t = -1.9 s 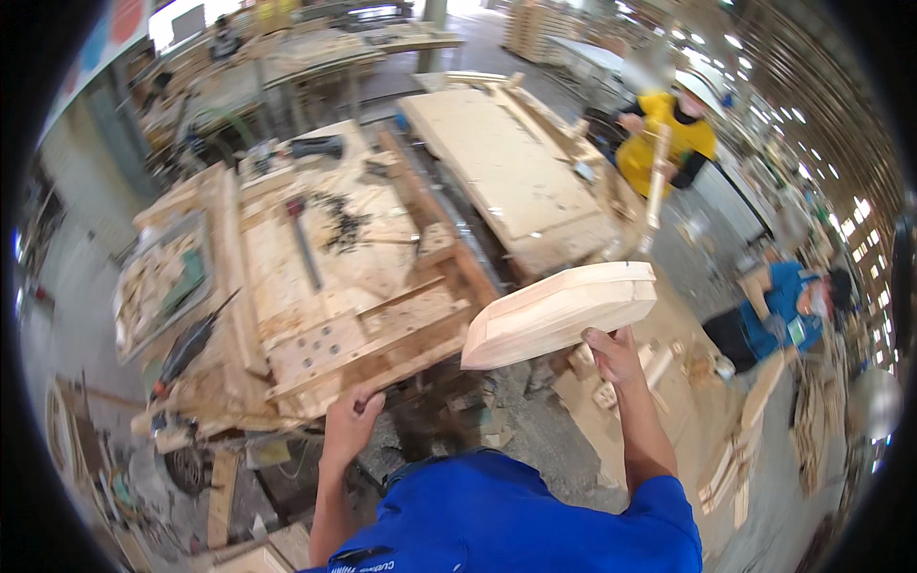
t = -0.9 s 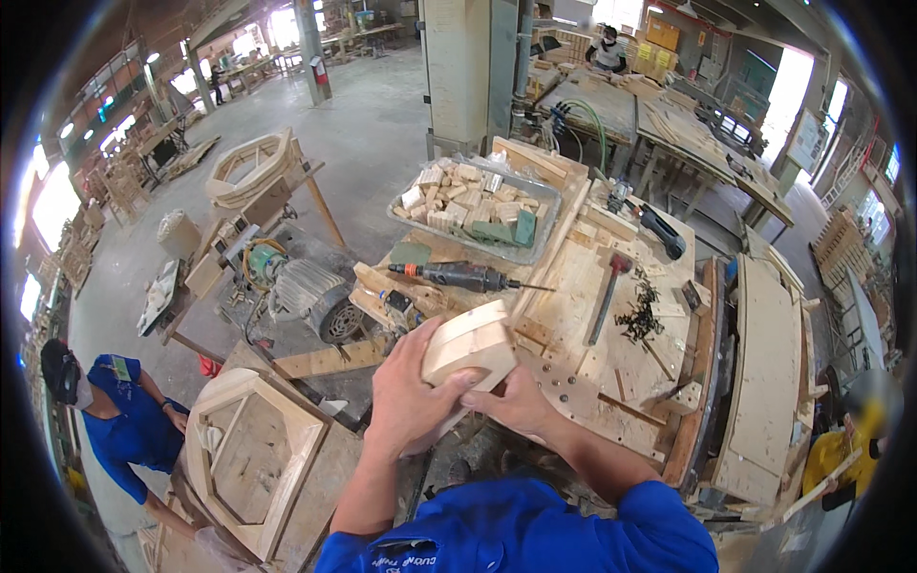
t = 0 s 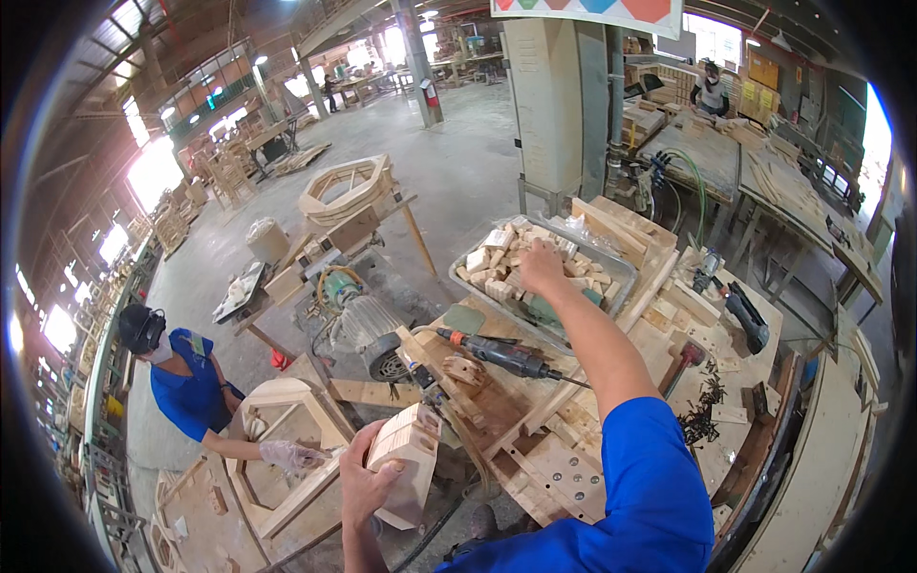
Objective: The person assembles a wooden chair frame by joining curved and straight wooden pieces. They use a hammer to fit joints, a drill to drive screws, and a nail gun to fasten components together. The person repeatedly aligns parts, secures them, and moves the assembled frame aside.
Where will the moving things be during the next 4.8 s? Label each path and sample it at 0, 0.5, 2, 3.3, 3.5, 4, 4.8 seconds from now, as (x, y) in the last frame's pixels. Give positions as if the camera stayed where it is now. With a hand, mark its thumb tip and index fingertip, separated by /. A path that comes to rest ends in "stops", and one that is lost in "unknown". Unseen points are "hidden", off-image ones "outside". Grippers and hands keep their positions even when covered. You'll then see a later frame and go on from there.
curved wooden piece: (396, 456) (378, 451) (400, 450) (410, 448) (414, 445) (397, 449) (306, 461)
curved wooden piece: (411, 473) (393, 470) (400, 479) (407, 474) (410, 472) (424, 455) (390, 388)
small wooden tenon: (533, 272) (455, 396) (456, 448) (452, 481) (457, 481) (394, 362) (308, 391)
left hand: (403, 464)/(384, 427) (383, 457)/(376, 420) (414, 490)/(392, 426) (414, 490)/(393, 423) (420, 491)/(402, 422) (371, 442)/(405, 395) (289, 432)/(283, 406)
right hand: (526, 269)/(523, 259) (479, 388)/(473, 382) (487, 464)/(476, 454) (478, 494)/(469, 485) (463, 494)/(477, 478) (455, 454)/(475, 395) (401, 425)/(405, 349)

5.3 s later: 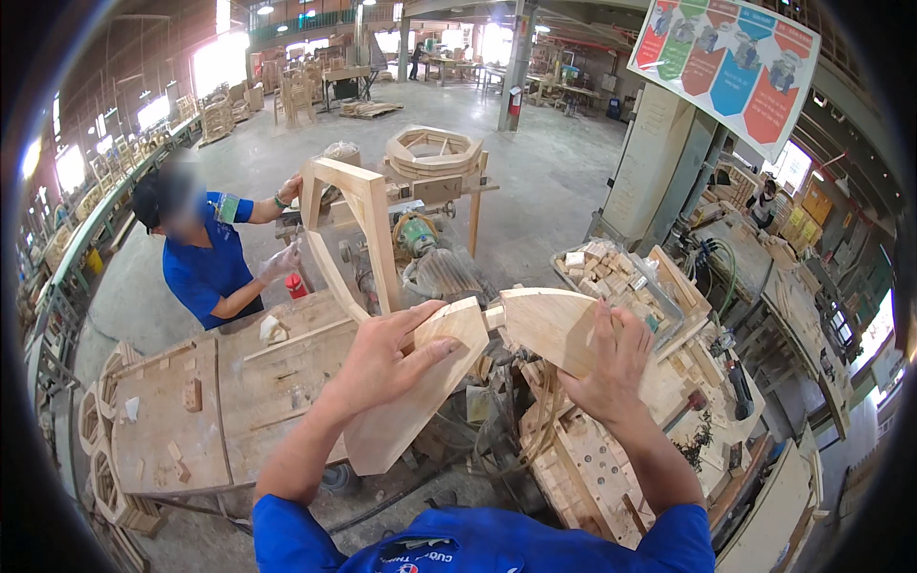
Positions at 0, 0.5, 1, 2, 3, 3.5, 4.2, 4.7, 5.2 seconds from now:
curved wooden piece: (415, 384) (396, 395) (448, 395) (738, 342) (712, 448) (714, 450) (716, 459) stops
curved wooden piece: (566, 332) (571, 373) (600, 412) (701, 495) (682, 505) (687, 508) (681, 504) stops
small wooden tenon: (494, 318) (497, 352) hidden hidden hidden hidden hidden hidden hidden
long wooden rail with corner blocks: hidden hidden hidden outside outside outside (791, 470) (737, 399) (659, 379)
left hand: (453, 347)/(442, 306) (455, 361)/(455, 328) (491, 387)/(499, 342) (708, 465)/(708, 441) (689, 502)/(686, 494) (683, 503)/(683, 493) (651, 444)/(651, 436) (608, 420)/(604, 411) (609, 401)/(608, 399)
right hand: (569, 363)/(604, 300) (579, 406)/(605, 337) (607, 411)/(638, 369) (734, 489)/(722, 473) outside outside (783, 487)/(787, 478) (746, 404)/(747, 391) (656, 394)/(656, 385)

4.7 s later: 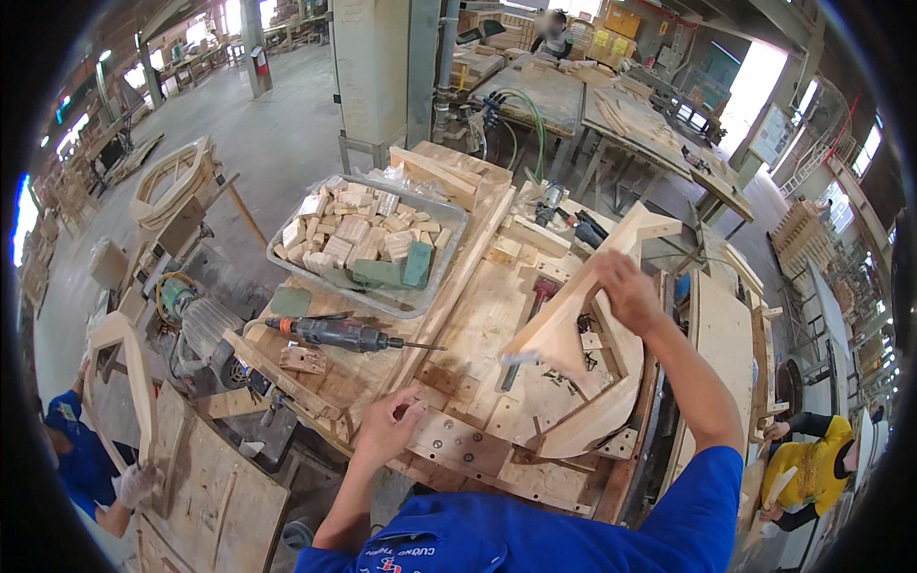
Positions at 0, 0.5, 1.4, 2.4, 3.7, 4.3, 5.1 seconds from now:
long wooden rail with corner blocks: (585, 294) (470, 301) (459, 307) hidden (464, 301) stops
short straight wooden piece: hidden hidden hidden outside (563, 426) (563, 432) (543, 239)
short straight wooden piece: hidden hidden hidden outside (528, 424) (534, 396) (467, 374)
left hand: (421, 405)/(416, 389) (410, 380)/(414, 370) (466, 345)/(467, 326) (504, 343)/(490, 313) (546, 399)/(559, 406) (543, 396)/(546, 394) (469, 361)/(476, 374)
right hand: (605, 285)/(596, 271) (483, 312)/(476, 304) (539, 496)/(533, 492) outside (589, 430)/(613, 395) (583, 420)/(576, 406) (553, 263)/(557, 243)

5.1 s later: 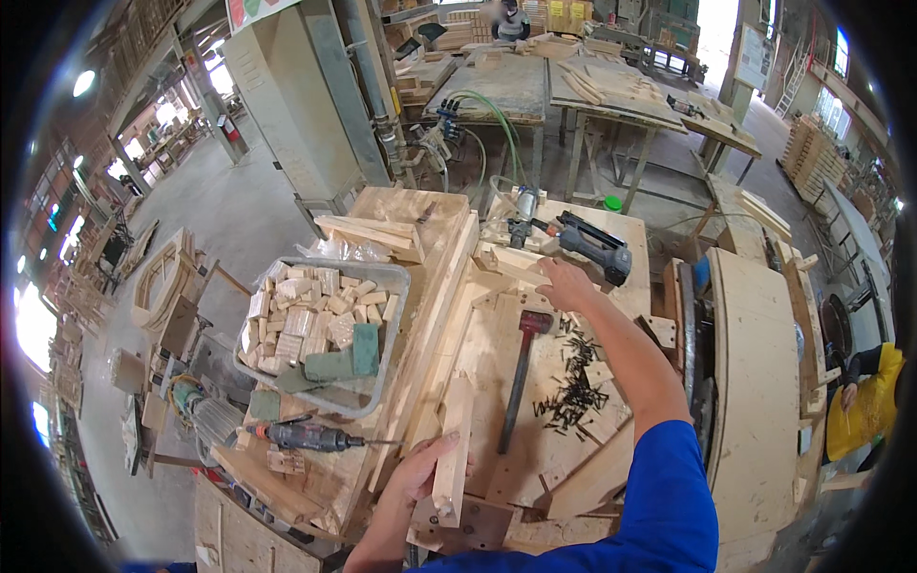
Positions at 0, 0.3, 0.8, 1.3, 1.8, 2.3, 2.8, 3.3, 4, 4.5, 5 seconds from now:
curved wooden piece: (640, 344) (640, 344) (640, 344) (640, 344) (640, 344) (640, 344) (640, 344) (624, 348) (617, 359) (611, 347) (608, 324)
curved wooden piece: (596, 476) (596, 476) (596, 476) (596, 476) (596, 476) (596, 476) (596, 476) (615, 463) (612, 457) (592, 473) (597, 463)
short straight wooden piece: (454, 447) (463, 438) (471, 481) (480, 481) (456, 473) (456, 476) (444, 480) (477, 486) (460, 485) (465, 486) (483, 486)
left hand: (451, 437)/(467, 442) (462, 427)/(475, 439) (483, 441)/(507, 462) (448, 455)/(449, 453) (437, 430)/(438, 428) (440, 425)/(439, 425) (432, 434)/(435, 435) (489, 475)/(483, 471) (513, 491)/(508, 485) (507, 445)/(501, 434) (478, 351)/(473, 336)
right hand: (538, 290)/(539, 263) (531, 288)/(532, 267) (524, 451)/(504, 434) (534, 488)/(526, 465) (495, 487)/(493, 465) (494, 489)/(488, 469) (486, 486)/(487, 474) (577, 509)/(568, 480) (568, 510)/(555, 485) (565, 408)/(567, 384) (557, 285)/(564, 274)

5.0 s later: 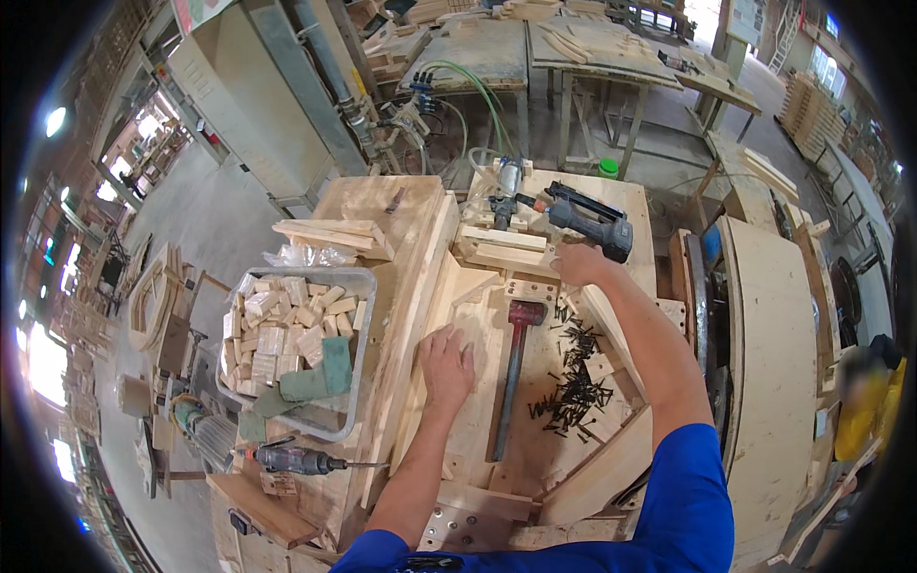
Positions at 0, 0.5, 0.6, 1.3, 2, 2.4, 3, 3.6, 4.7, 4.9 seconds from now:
curved wooden piece: (605, 318) (605, 318) (605, 318) (605, 318) (625, 343) (615, 343) (621, 336) (635, 340) (615, 334) (615, 334)
left hand: (467, 349)/(459, 334) (459, 349)/(457, 335) (459, 349)/(457, 336) (456, 351)/(456, 341) (556, 276)/(552, 256) (557, 284)/(559, 267) (559, 287)/(563, 267) (560, 415)/(555, 393) (238, 516)/(237, 497) (228, 521)/(234, 501)
right hand: (550, 268)/(557, 254) (537, 279)/(542, 259) (537, 279)/(541, 260) (538, 282)/(539, 265) (590, 315)/(603, 269) (597, 312)/(609, 281) (595, 311)/(608, 280) (582, 324)/(603, 294) (483, 551)/(489, 522) (485, 553)/(491, 525)

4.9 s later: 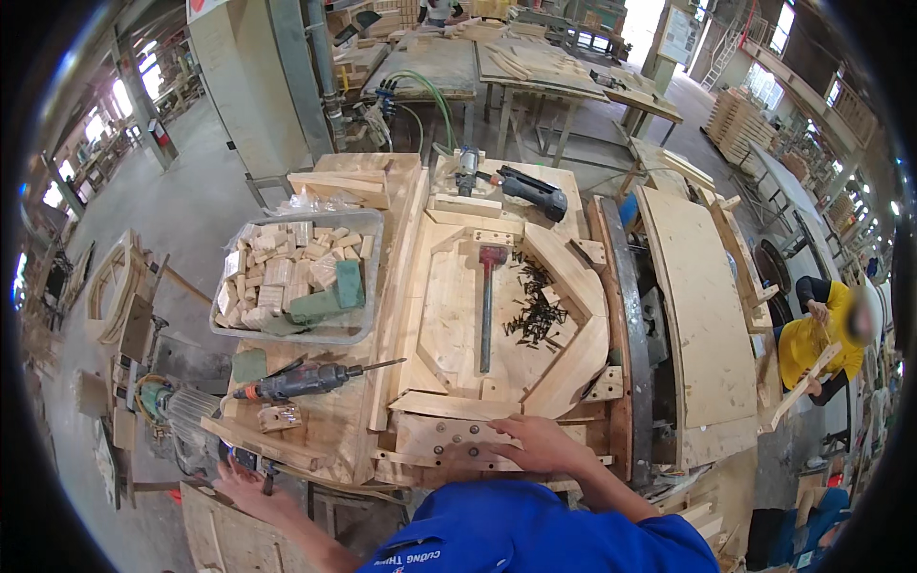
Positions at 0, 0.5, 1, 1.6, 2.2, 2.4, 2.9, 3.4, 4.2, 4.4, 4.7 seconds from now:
red-headed hammer: (487, 305) (487, 305) (487, 305) (487, 305) (488, 300) (495, 288) (724, 181) (691, 178) (571, 250) (548, 199) (478, 250)
left hand: (216, 482)/(218, 463) (215, 477)/(219, 456) (218, 473)/(220, 453) (220, 473)/(223, 454) (217, 473)/(219, 459) (221, 470)/(217, 464) (242, 474)/(216, 461) (230, 480)/(221, 470) (232, 476)/(230, 461) unknown
right hand: (494, 450)/(492, 426) (489, 448)/(485, 422) (491, 448)/(487, 424) (498, 383)/(501, 357) (477, 335)/(493, 312) (489, 316)/(496, 310) (702, 196)/(681, 193) (665, 203)/(638, 214) (566, 262)/(559, 280) (541, 218)/(531, 241) (475, 247)/(476, 266)

